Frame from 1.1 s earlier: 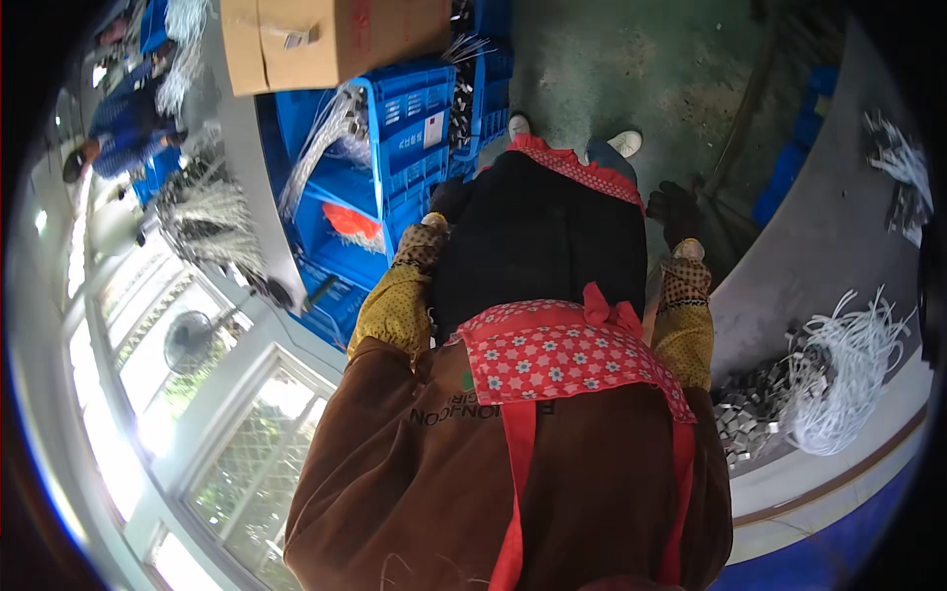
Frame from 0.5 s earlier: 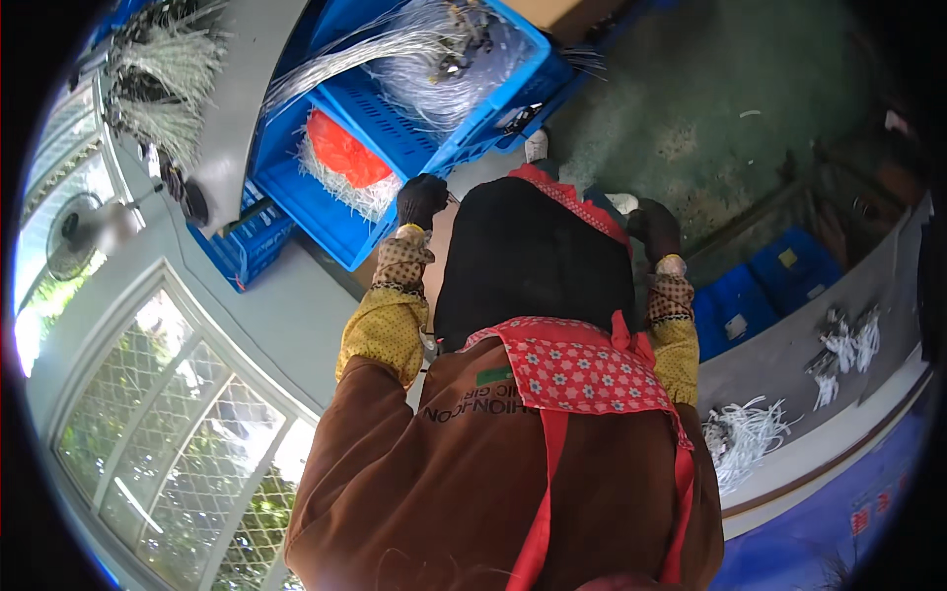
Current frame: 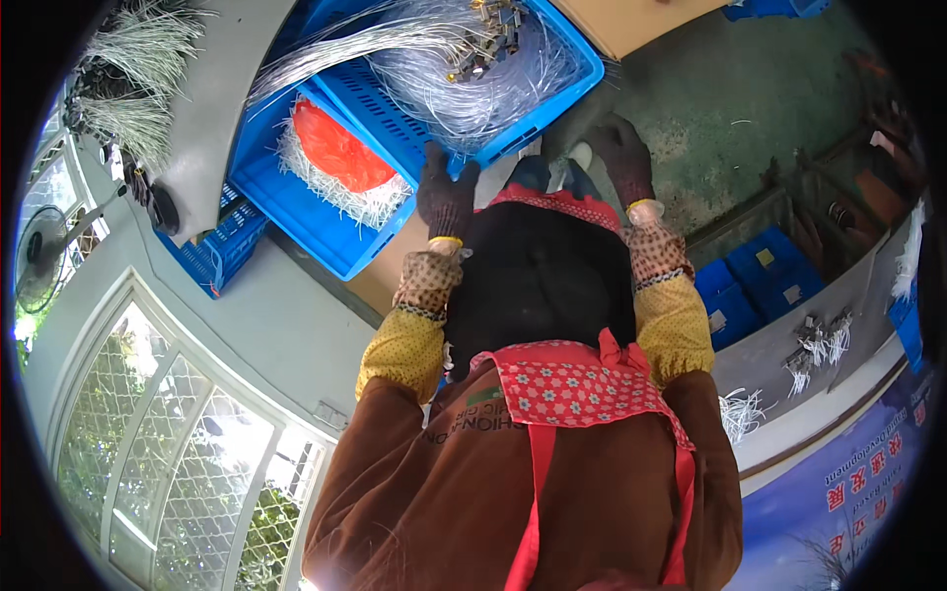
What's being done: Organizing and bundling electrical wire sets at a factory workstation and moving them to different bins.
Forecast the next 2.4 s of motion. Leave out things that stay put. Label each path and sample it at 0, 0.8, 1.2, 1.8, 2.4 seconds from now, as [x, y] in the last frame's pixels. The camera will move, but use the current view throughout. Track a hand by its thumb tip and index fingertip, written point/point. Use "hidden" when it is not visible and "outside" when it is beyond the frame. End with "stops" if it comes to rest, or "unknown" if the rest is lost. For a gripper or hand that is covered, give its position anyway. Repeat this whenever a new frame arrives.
blue plastic crate of clear wire sets: [459, 71] [475, 81] [461, 72] stops
left hand: [480, 165]/[435, 142] [505, 152]/[497, 131] [505, 143]/[474, 99] [418, 216]/[397, 224] [428, 212]/[429, 212]
right hand: [593, 130]/[605, 120] [580, 112]/[578, 106] [625, 101]/[627, 91] [605, 94]/[605, 92] [553, 115]/[563, 96]

